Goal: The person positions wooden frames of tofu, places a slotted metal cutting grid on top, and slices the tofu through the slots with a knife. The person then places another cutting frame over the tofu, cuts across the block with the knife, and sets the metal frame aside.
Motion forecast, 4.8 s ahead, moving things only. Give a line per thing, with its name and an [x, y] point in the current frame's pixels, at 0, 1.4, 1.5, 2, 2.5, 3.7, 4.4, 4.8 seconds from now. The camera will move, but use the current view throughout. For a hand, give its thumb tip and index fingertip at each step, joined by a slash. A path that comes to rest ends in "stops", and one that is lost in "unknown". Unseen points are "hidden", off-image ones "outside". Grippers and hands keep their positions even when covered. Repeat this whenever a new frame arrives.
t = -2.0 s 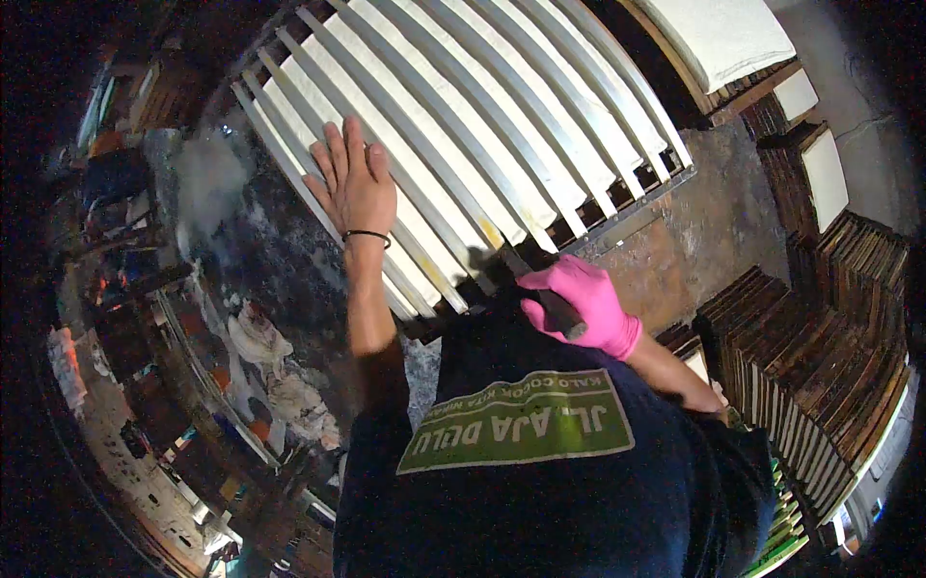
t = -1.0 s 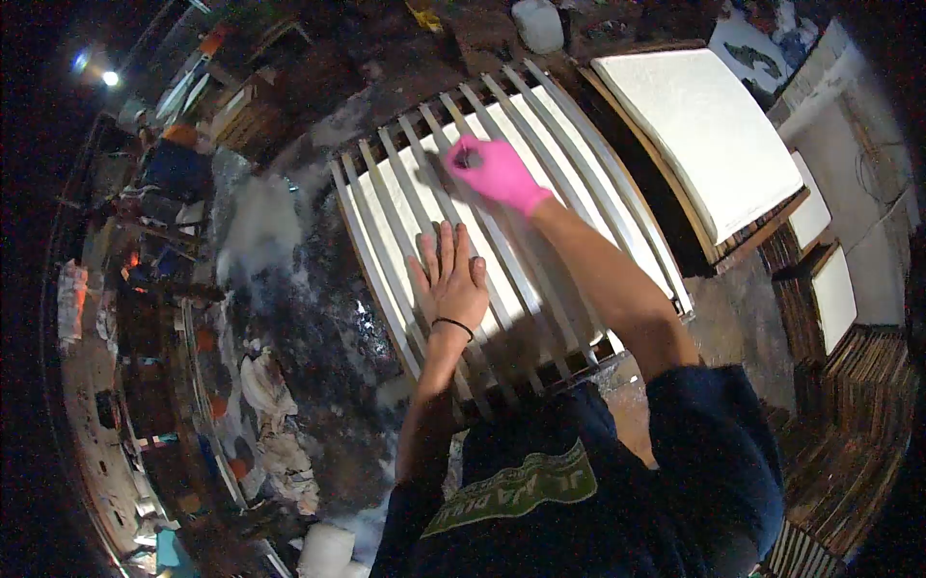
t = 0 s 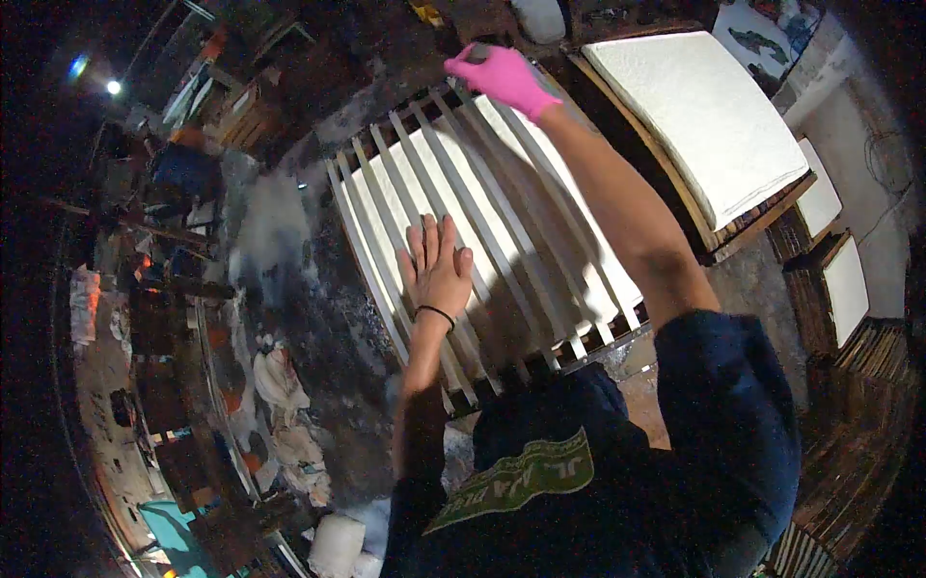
dark-handled knife: [470, 61] [537, 58] [491, 49] [549, 204] [644, 351] [647, 307] [567, 32] [533, 69]
right hand: [447, 65]/[459, 67] [509, 66]/[516, 71] [468, 63]/[481, 62] [537, 212]/[542, 198] [629, 354]/[636, 341] [632, 313]/[641, 293] [547, 36]/[550, 40] [518, 76]/[526, 71]

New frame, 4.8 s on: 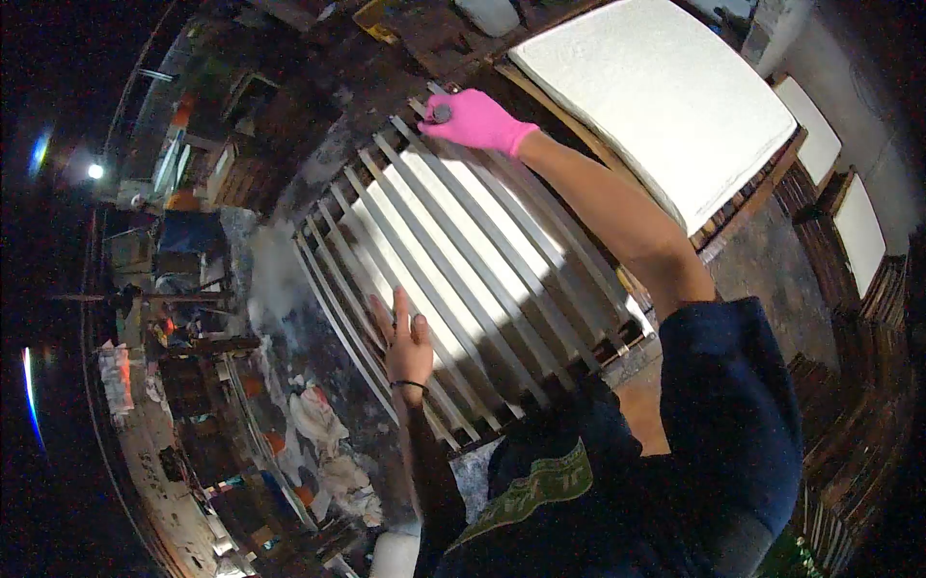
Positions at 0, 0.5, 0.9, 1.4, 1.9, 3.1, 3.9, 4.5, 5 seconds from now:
slotted metal cutting grid: [454, 264] [454, 264] [454, 264] [460, 263] [455, 249] [642, 95] [654, 104] [663, 97] [671, 99]
dark-handled knife: [438, 114] [628, 347] [687, 372] [629, 279] [702, 257] [782, 99] [791, 110] [802, 137] [804, 137]
left hand: [421, 317]/[399, 288] [416, 318]/[396, 292] [401, 329]/[388, 304] [392, 413]/[382, 402] [373, 423]/[366, 412] [650, 206]/[623, 193] [686, 251]/[662, 244] [687, 248]/[670, 249] [676, 255]/[660, 267]
right hand: [422, 130]/[433, 117] [608, 352]/[616, 333] [656, 375]/[669, 355] [599, 286]/[615, 265] [683, 264]/[694, 231] [770, 98]/[773, 90] [783, 114]/[781, 106] [795, 135]/[792, 118] [797, 140]/[793, 111]

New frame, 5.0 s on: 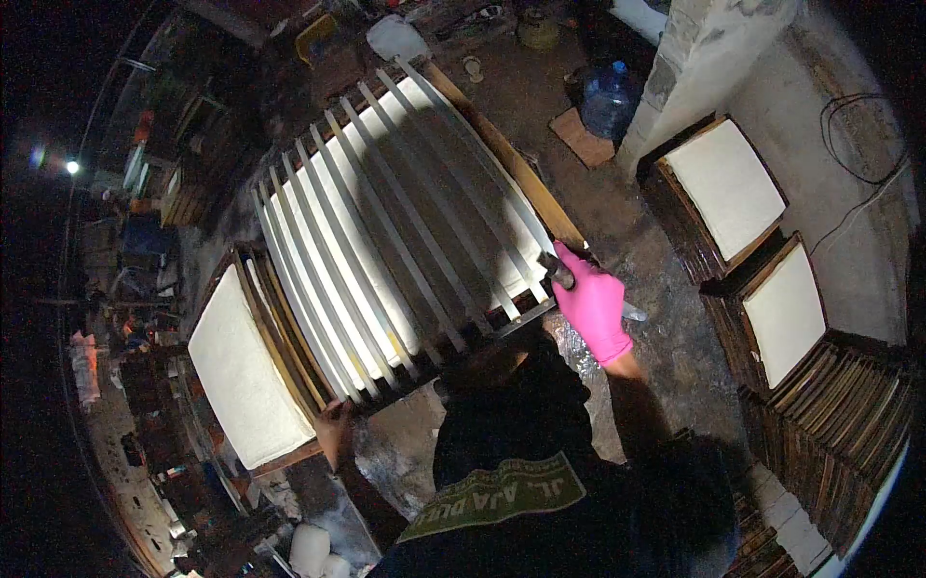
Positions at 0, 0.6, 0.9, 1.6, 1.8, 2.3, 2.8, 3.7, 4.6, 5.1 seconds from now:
slotted metal cutting grid: [405, 231] [385, 246] stops
dark-handled knife: [570, 280] [614, 228] [284, 213] [258, 235] [270, 269] [312, 356] [345, 433] [295, 288] [286, 223] [286, 200]
left hand: [349, 402]/[345, 404] [277, 321]/[266, 300] [299, 302]/[289, 277] [299, 305]/[287, 280] [300, 303]/[290, 280] [301, 301]/[289, 276] [303, 300]/[291, 276] [306, 297]/[296, 274] [310, 276]/[289, 256] [316, 282]/[301, 258]
right hand: [556, 283]/[557, 242] [539, 203]/[525, 163] [267, 191]/[284, 192] [254, 244]/[254, 227] [265, 276]/[260, 259] [309, 362]/[300, 344] [335, 436]/[336, 419] [288, 298]/[288, 281] [271, 229]/[286, 226] [275, 211]/[282, 197]

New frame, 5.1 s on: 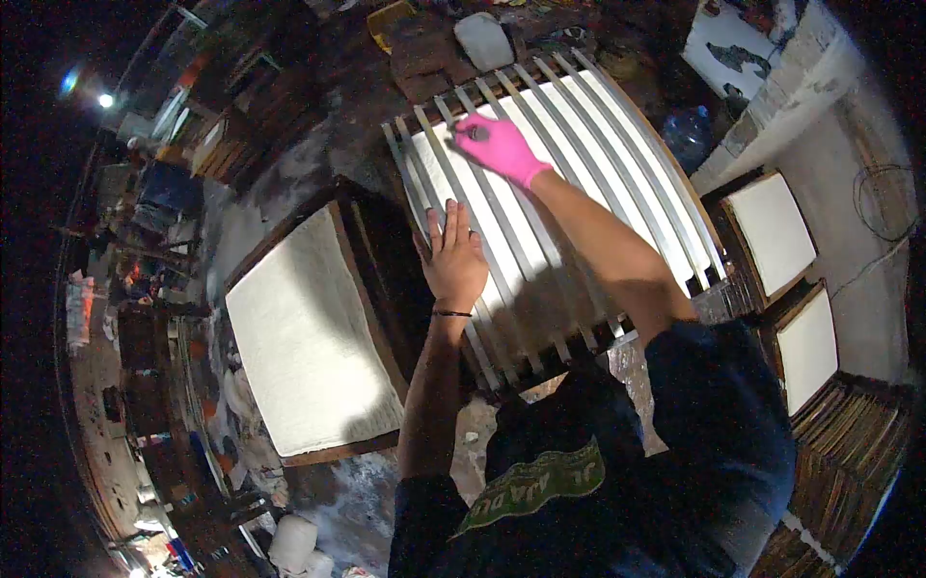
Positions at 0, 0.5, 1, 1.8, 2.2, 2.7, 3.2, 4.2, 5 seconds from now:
dark-handled knife: [472, 133] [576, 354] [626, 232] [539, 198] [620, 362] [535, 65] [575, 208] [552, 59] [671, 332]
left hand: [475, 235]/[462, 204] [472, 231]/[461, 204] [492, 223]/[471, 195] [515, 231]/[500, 201] [512, 231]/[498, 203] [510, 230]/[495, 202] [508, 236]/[496, 209] [568, 223]/[553, 194] [567, 225]/[556, 197]
right hand: [458, 139]/[463, 130] [563, 360]/[564, 334] [599, 231]/[593, 230] [526, 206]/[527, 187] [607, 364]/[610, 343] [517, 71]/[519, 73] [563, 216]/[564, 196] [533, 63]/[534, 65] [652, 339]/[658, 316]

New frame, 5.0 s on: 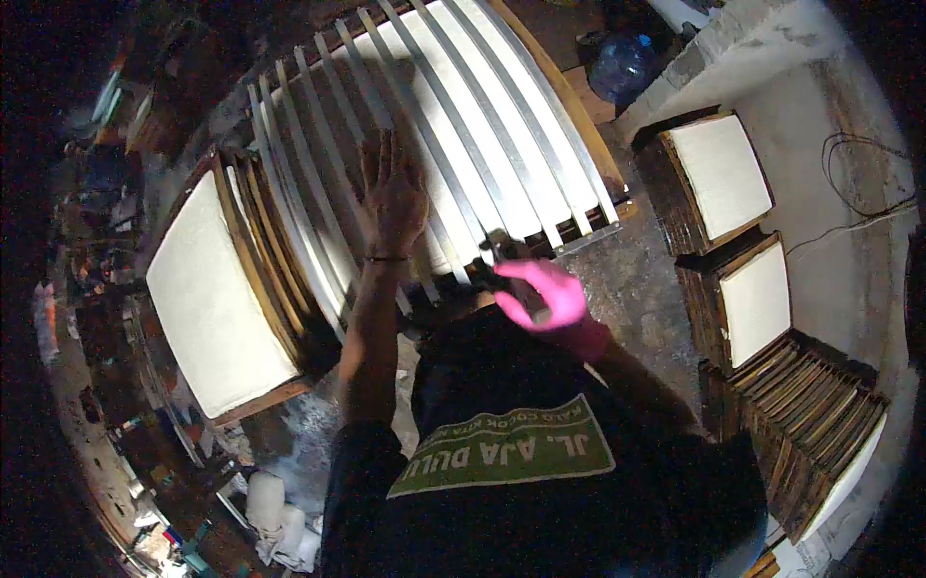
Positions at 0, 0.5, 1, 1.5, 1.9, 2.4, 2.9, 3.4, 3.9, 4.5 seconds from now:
dark-handled knife: [521, 289] outside [421, 43] [557, 292] [574, 28] [444, 15] [584, 263] outside outside [628, 263]
left hand: [412, 165]/[398, 135] [409, 161]/[393, 129] [418, 164]/[394, 132] [416, 178]/[397, 139] [410, 172]/[394, 132] [416, 172]/[392, 128] [416, 184]/[406, 146] [413, 173]/[393, 136] [414, 172]/[396, 132] [401, 185]/[394, 143]
right hand: [497, 296]/[500, 269] [468, 3]/[468, 9] [404, 51]/[411, 41] [532, 291]/[540, 268] [528, 25]/[529, 26] [425, 23]/[431, 14] [565, 261]/[569, 238] outside [443, 1]/outside [605, 261]/[612, 242]

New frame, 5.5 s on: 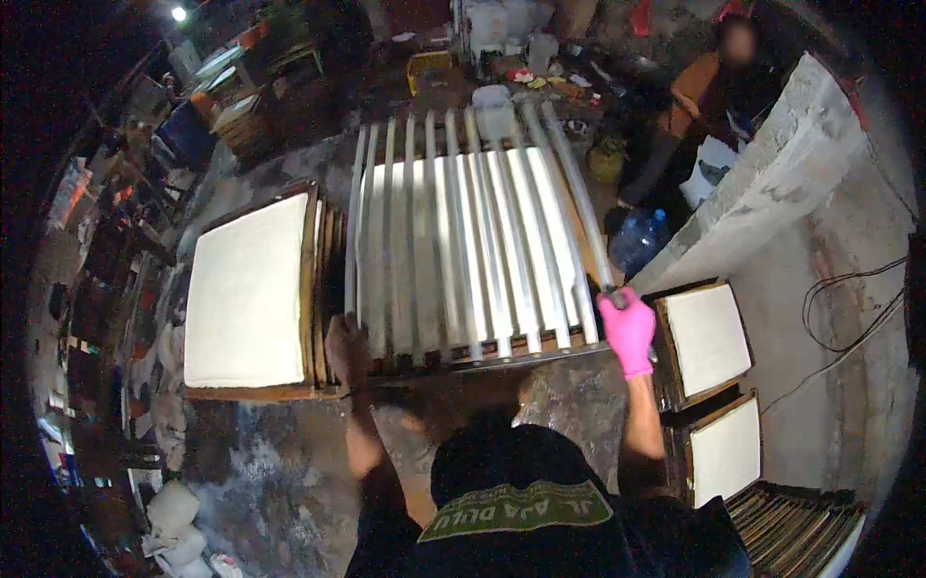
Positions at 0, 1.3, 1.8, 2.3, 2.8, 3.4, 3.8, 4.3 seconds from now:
slotted metal cutting grid: [470, 234] [665, 545] [617, 563] [605, 562] [607, 559] [639, 557] hidden hidden
dark-handled knife: [622, 303] outside outside [624, 577] [624, 575] [671, 522] [704, 474] [680, 395]
left hand: [357, 318]/[352, 321] [530, 454]/[529, 448] [471, 460]/[466, 460] [505, 462]/[499, 463] [634, 442]/[634, 442] [617, 457]/[606, 457] [615, 367]/[606, 369] [559, 253]/[550, 259]
right hand: [604, 301]/[619, 295] outside/[723, 571] [640, 576]/[649, 576] [625, 573]/[628, 576] [626, 569]/[625, 573] [666, 545]/[664, 543] [703, 469]/[701, 466] [694, 403]/[686, 404]

